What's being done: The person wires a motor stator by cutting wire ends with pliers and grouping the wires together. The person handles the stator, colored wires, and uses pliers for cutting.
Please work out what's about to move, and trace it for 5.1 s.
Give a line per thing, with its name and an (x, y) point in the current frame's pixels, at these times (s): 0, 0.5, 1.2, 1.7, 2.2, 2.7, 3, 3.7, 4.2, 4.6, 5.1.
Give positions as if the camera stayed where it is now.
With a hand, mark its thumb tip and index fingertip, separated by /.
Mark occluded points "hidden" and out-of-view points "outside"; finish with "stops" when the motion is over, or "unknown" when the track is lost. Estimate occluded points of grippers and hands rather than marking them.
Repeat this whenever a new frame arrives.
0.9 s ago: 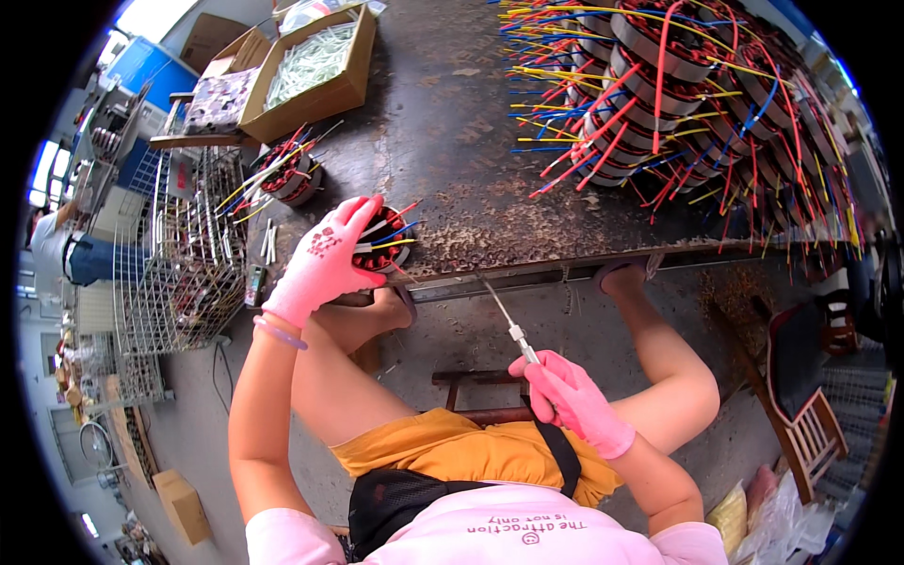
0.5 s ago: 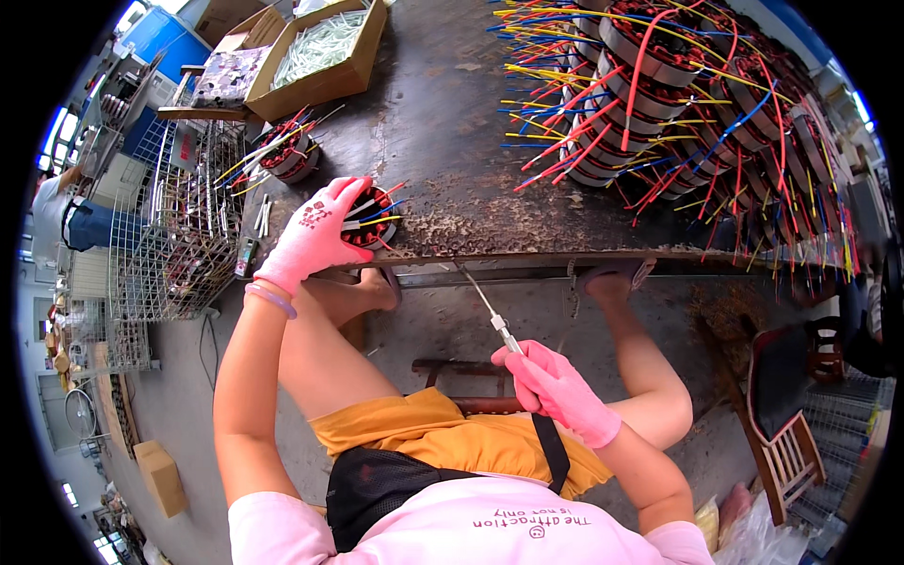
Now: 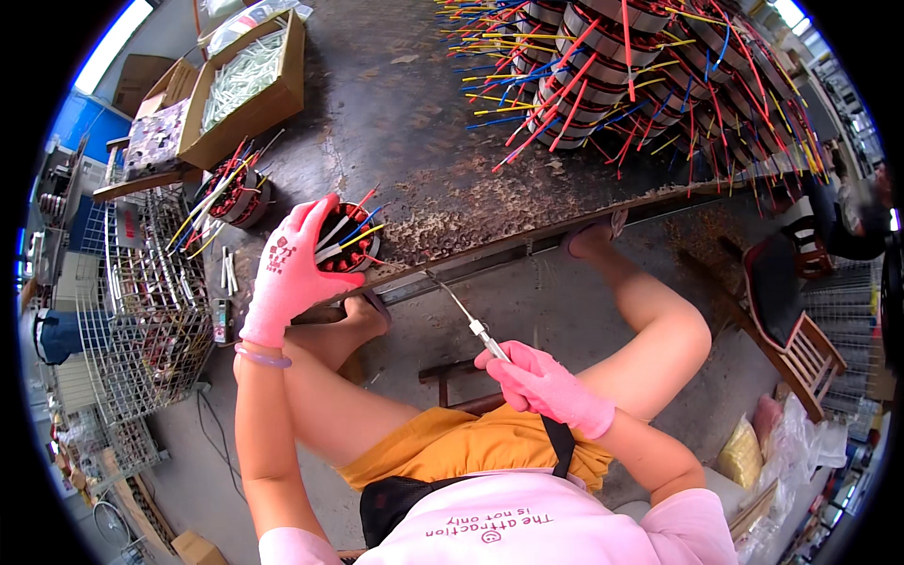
right hand: (496, 359)/(480, 366) (488, 361)/(473, 368) (487, 363)/(472, 373) (480, 362)/(468, 376) (480, 363)/(466, 371) (479, 364)/(469, 377) (480, 365)/(469, 378) (480, 363)/(468, 375) (477, 363)/(468, 376) (477, 364)/(467, 377) (490, 354)/(473, 366)

